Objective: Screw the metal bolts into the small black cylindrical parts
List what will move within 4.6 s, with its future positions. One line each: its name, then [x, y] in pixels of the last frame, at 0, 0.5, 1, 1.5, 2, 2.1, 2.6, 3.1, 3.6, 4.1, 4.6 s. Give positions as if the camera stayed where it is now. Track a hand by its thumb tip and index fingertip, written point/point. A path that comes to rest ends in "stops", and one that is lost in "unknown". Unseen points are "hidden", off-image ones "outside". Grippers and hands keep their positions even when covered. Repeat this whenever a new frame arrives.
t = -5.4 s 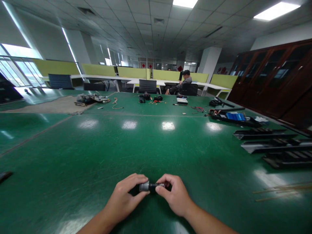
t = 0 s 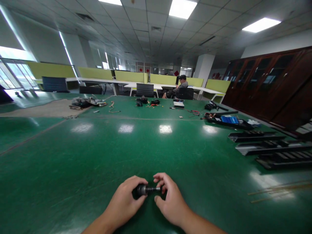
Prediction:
left hand: [143, 194]/[148, 186] [146, 195]/[150, 185] [147, 194]/[149, 186] [147, 193]/[149, 185] [147, 193]/[149, 185] [147, 193]/[149, 185] [146, 193]/[149, 185] [145, 192]/[148, 182] [145, 192]/[147, 182] stops
right hand: [161, 200]/[155, 179] [157, 197]/[153, 184] [155, 195]/[152, 190] [155, 191]/[152, 190] [154, 190]/[153, 190] [154, 190]/[153, 190] [154, 190]/[153, 190] [155, 189]/[154, 190] [155, 187]/[155, 190] [156, 184]/[156, 192] [157, 182]/[156, 193]

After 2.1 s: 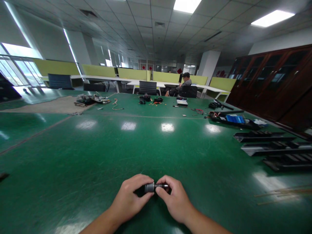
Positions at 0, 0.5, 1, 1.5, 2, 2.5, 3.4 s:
black and grey cylindrical part with metal bolt: [154, 187] [154, 187] [153, 185] [153, 185] [152, 184] [152, 183] [150, 181]
left hand: [151, 191]/[154, 183] [151, 191]/[154, 183] [149, 190]/[152, 180] [149, 189]/[152, 179] [149, 188]/[151, 178] [149, 188]/[151, 178] [148, 186]/[149, 175]
right hand: [159, 188]/[157, 188] [159, 188]/[158, 188] [159, 187]/[158, 188] [160, 185]/[159, 188] [160, 182]/[161, 191] [161, 181]/[161, 191] [165, 175]/[161, 188]

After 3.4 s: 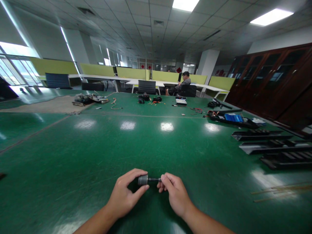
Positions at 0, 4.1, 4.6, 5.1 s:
right hand: [163, 174]/[159, 187] [154, 213]/[145, 208] [153, 213]/[145, 209] [155, 194]/[154, 183]

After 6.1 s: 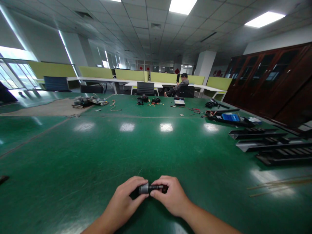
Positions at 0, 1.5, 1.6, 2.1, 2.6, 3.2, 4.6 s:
right hand: [152, 194]/[152, 190] [153, 193]/[152, 191] [153, 193]/[151, 190] [153, 192]/[151, 190] [153, 191]/[152, 190] [153, 191]/[152, 190] [155, 188]/[153, 187]

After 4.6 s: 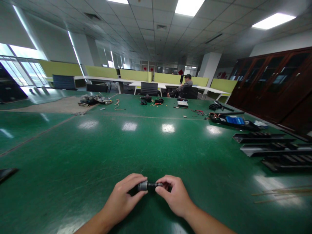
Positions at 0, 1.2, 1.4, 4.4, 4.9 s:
right hand: [158, 188]/[156, 187] [159, 186]/[157, 185] [159, 186]/[157, 184] [152, 210]/[148, 204] [152, 212]/[148, 205]

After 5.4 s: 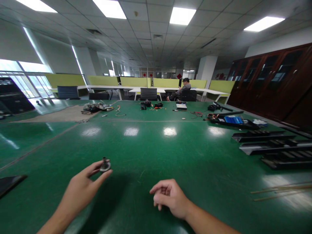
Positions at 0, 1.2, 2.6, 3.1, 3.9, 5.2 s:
black and grey cylindrical part with metal bolt: [105, 165] [152, 183] [152, 184] [151, 183] stops
left hand: [109, 172]/[106, 162] [148, 188]/[152, 176] [148, 188]/[151, 179] [148, 188]/[150, 178] stops
right hand: [153, 199]/[151, 194] [155, 190]/[155, 179] [156, 186]/[153, 183] [156, 185]/[154, 183] [156, 184]/[155, 182] [156, 182]/[156, 182]

